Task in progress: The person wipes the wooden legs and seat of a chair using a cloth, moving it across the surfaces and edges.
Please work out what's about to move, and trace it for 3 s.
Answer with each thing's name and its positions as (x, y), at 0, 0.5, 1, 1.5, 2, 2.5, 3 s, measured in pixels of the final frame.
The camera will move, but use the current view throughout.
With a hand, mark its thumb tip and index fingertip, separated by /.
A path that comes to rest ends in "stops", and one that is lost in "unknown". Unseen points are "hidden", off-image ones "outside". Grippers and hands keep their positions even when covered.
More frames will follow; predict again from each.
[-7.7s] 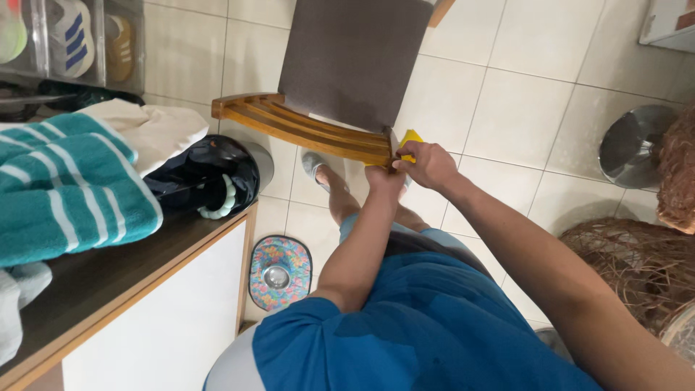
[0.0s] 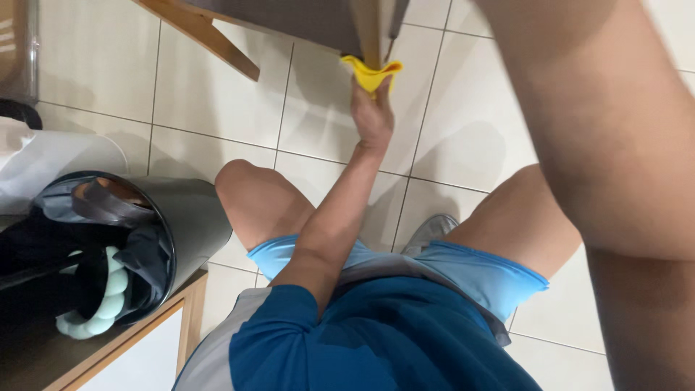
yellow cloth: (371, 74) (345, 100) (371, 79) (355, 85) (352, 91) (356, 92) (374, 31)
left hand: (388, 78)/(370, 67) (368, 116)/(360, 106) (360, 108)/(367, 78) (355, 107)/(368, 82) (353, 103)/(365, 81) (360, 116)/(370, 87) (376, 84)/(371, 58)

